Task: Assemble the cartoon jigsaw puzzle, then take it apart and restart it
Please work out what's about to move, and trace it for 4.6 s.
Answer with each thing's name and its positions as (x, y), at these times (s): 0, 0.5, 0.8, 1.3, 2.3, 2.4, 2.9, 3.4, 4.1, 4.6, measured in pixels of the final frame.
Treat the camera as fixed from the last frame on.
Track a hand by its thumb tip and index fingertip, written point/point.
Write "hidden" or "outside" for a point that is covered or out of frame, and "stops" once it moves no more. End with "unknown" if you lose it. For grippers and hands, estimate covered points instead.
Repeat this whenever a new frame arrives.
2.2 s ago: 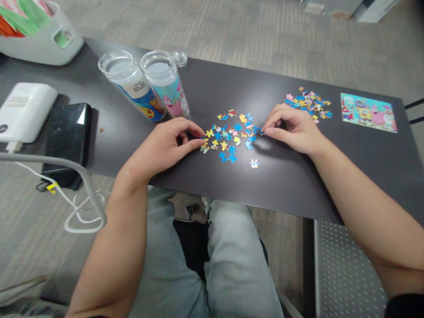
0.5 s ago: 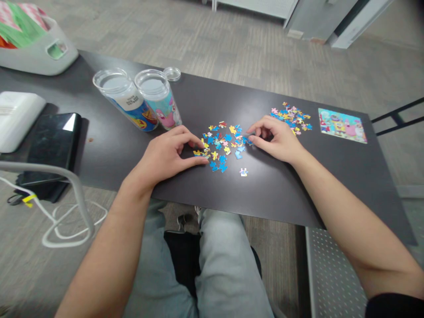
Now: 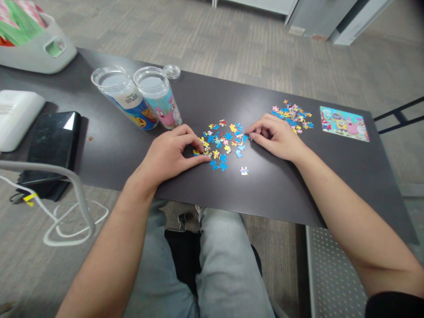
yellow-green puzzle piece: (197, 158) (197, 158) (207, 157) (206, 157) (201, 140) stops
left hand: (210, 158)/(201, 154) (211, 161)/(208, 156) (210, 162)/(207, 156) (210, 163)/(206, 157) (206, 145)/(203, 141) (207, 145)/(203, 141) (203, 145)/(201, 138) (204, 145)/(201, 139) (204, 141)/(203, 138) (204, 141)/(203, 139)

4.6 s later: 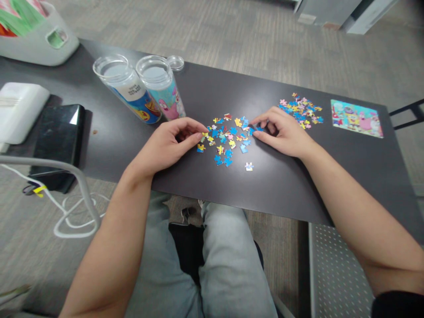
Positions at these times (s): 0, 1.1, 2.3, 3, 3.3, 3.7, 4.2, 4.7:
left hand: (208, 135)/(207, 134) (214, 140)/(207, 132) (214, 148)/(205, 137) (214, 153)/(204, 141) (213, 149)/(208, 139) (213, 145)/(214, 135) stops

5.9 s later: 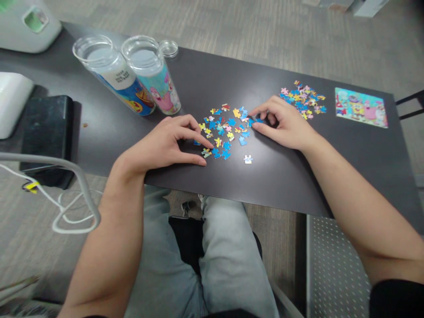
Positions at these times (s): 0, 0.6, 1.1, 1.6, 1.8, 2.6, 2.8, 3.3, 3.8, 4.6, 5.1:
yellow and white puzzle piece: (231, 136) (231, 136) (231, 136) (231, 136) (231, 136) (232, 140) (233, 141) (237, 145) (242, 144) (240, 148) (239, 151)
left hand: (210, 163)/(214, 152) (204, 134)/(202, 128) (196, 126)/(197, 127) (196, 124)/(194, 125) (197, 124)/(194, 125) (199, 121)/(197, 123) (198, 121)/(196, 123) (198, 119)/(195, 122) (198, 119)/(195, 123) (193, 118)/(196, 120) (193, 122)/(195, 123)
right hand: (250, 127)/(248, 121) (251, 126)/(248, 120) (250, 125)/(246, 120) (231, 144)/(222, 145) (232, 141)/(222, 140) (231, 145)/(229, 142) (232, 146)/(231, 142) (235, 144)/(241, 145) (239, 145)/(234, 143) (236, 148)/(238, 141) (235, 153)/(241, 148)

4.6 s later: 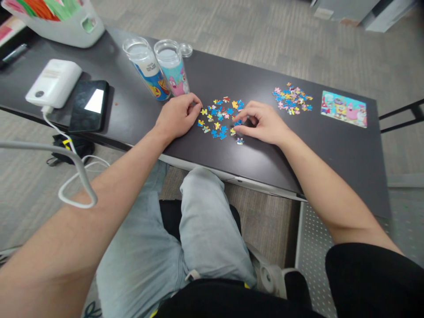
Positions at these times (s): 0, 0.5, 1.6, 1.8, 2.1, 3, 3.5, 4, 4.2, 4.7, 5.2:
yellow and white puzzle piece: (233, 132) (232, 133) (263, 141) (263, 141) (262, 139) (265, 142) (252, 142) (264, 143) stops
yellow puzzle piece: (204, 112) (204, 112) (204, 112) (204, 112) (204, 112) (204, 112) (204, 112) (203, 111) (203, 112) (222, 125) (228, 135)
left hand: (198, 107)/(201, 110) (198, 111)/(200, 112) (215, 120)/(208, 116) (212, 122)/(206, 118) (210, 117)/(201, 112) (205, 108)/(202, 107) (190, 104)/(188, 105) (198, 114)/(194, 109) (198, 116)/(193, 111) (223, 129)/(216, 124) (225, 137)/(229, 132)
right hand: (230, 132)/(233, 128) (229, 136)/(235, 133) (259, 149)/(261, 142) (258, 150)/(261, 142) (258, 148)/(260, 140) (260, 147)/(264, 142) (249, 147)/(250, 144) (254, 137)/(258, 135) (254, 136)/(257, 134) (253, 134)/(256, 131) (256, 133)/(255, 128)

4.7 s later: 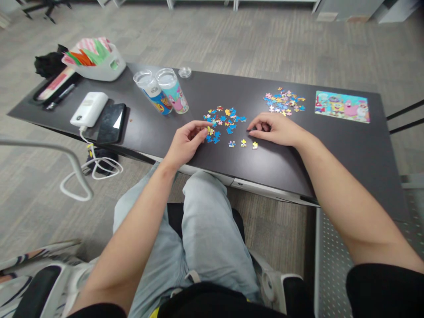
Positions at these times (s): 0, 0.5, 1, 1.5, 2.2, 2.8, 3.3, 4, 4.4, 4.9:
yellow patterned puzzle piece: (244, 142) (244, 142) (244, 142) (244, 142) (244, 142) (244, 142) (244, 142) (244, 142) (244, 142) (252, 151)
yellow puzzle piece: (210, 131) (218, 139) (223, 149) (221, 150) (221, 148) (216, 141) (216, 141) (216, 141) hidden hidden
left hand: (214, 134)/(210, 130) (218, 141)/(223, 137) (224, 146)/(223, 147) (218, 151)/(221, 145) (217, 150)/(217, 147) (212, 137)/(211, 128) (188, 131)/(189, 125) (208, 134)/(208, 130) (223, 135)/(227, 132) (251, 151)/(255, 147)
right hand: (245, 137)/(249, 134) (250, 136)/(249, 131) (250, 136)/(250, 132) (248, 136)/(249, 132) (247, 135)/(249, 132) (246, 137)/(249, 132) (247, 137)/(249, 133) (246, 135)/(249, 134) (250, 147)/(250, 135) (255, 152)/(253, 137)

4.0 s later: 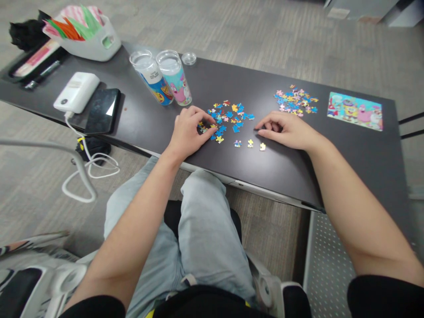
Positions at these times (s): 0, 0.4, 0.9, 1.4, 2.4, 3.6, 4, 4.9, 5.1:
yellow patterned puzzle piece: (250, 143) (250, 143) (257, 153) (257, 148) (258, 147) (250, 143) (251, 147) (254, 149) (256, 146)
left hand: (211, 130)/(212, 126) (229, 133)/(234, 130) (257, 152)/(263, 148) (256, 151)/(253, 145) (253, 148)/(253, 147) (248, 146)/(249, 141) (249, 152)/(248, 145) (255, 147)/(250, 142) (254, 144)/(248, 138)
right hand: (254, 134)/(256, 134) (257, 148)/(256, 135) (262, 154)/(260, 137) (265, 161)/(265, 144) (260, 157)/(263, 147) (258, 152)/(258, 142) (257, 150)/(253, 138) (260, 154)/(258, 140) (259, 155)/(260, 144)

